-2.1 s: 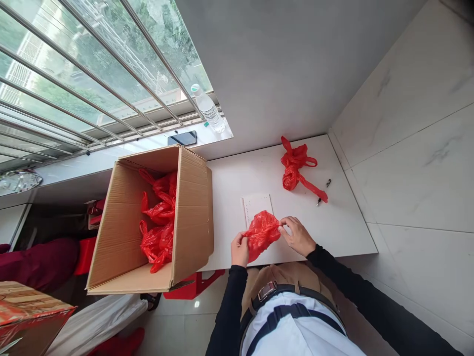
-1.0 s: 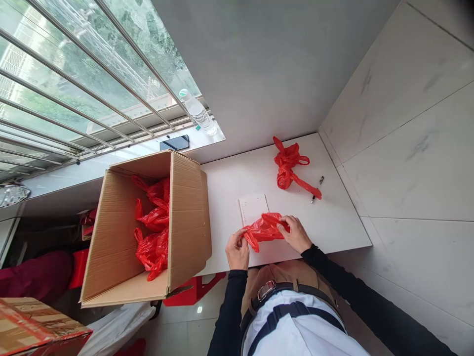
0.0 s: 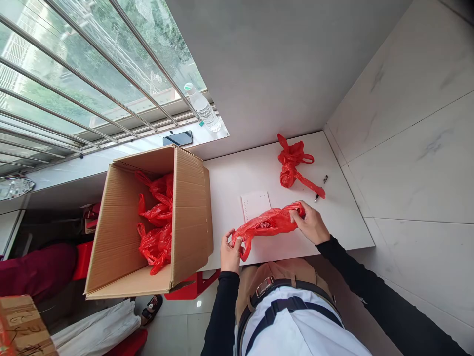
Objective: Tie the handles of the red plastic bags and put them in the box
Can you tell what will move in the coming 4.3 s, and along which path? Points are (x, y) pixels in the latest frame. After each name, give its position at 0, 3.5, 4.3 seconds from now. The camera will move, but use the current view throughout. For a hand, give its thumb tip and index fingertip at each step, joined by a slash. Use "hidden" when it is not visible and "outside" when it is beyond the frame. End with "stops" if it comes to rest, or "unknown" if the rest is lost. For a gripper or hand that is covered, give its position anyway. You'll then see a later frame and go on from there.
red plastic bag: (267, 223) (255, 231) (264, 240)
left hand: (241, 235)/(234, 231) (240, 236)/(227, 225) (227, 247)/(237, 243)

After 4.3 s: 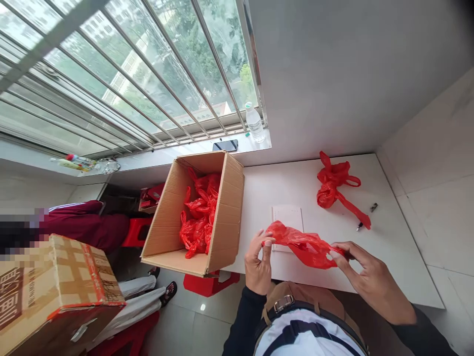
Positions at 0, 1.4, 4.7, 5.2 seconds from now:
red plastic bag: (305, 246) (240, 274) (214, 179) (213, 171)
left hand: (269, 242)/(277, 242) (245, 256)/(263, 274) (218, 179)/(217, 179) unknown
right hand: (333, 255)/(331, 253) (258, 271)/(257, 265) unknown

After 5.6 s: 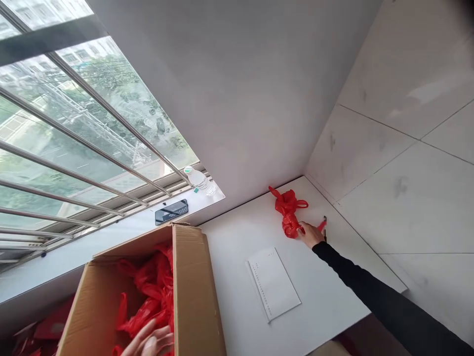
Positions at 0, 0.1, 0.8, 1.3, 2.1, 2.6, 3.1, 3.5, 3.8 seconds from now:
red plastic bag: (290, 225) (291, 229) (297, 303) (288, 306) (291, 307) (294, 308) (296, 310) (293, 310) (298, 304)
right hand: (298, 229)/(297, 225) (298, 234)/(297, 234) (313, 308)/(304, 301) (313, 301)/(313, 305) (315, 299)/(316, 302) (307, 305)/(308, 306) (316, 302)/(318, 308) (318, 298)/(320, 304) (329, 290)/(327, 291)

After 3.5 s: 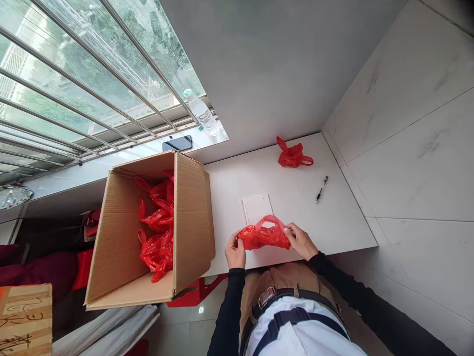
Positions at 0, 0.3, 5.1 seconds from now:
red plastic bag: (264, 235) (269, 233) (225, 244)
left hand: (241, 236)/(244, 232) (248, 236)/(244, 239) (218, 245)/(231, 240)
right hand: (285, 229)/(285, 234) (296, 225)/(295, 227) unknown

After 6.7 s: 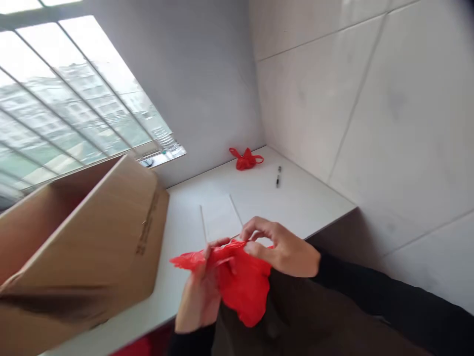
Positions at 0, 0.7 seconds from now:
red plastic bag: (238, 277) (217, 298)
right hand: (243, 252)/(240, 249) (221, 287)/(214, 267)

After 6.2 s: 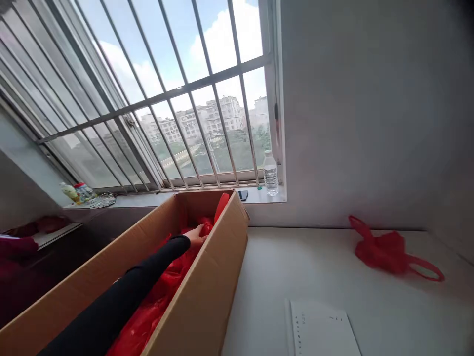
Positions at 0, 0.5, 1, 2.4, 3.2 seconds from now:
red plastic bag: (384, 251) (381, 240) outside outside outside

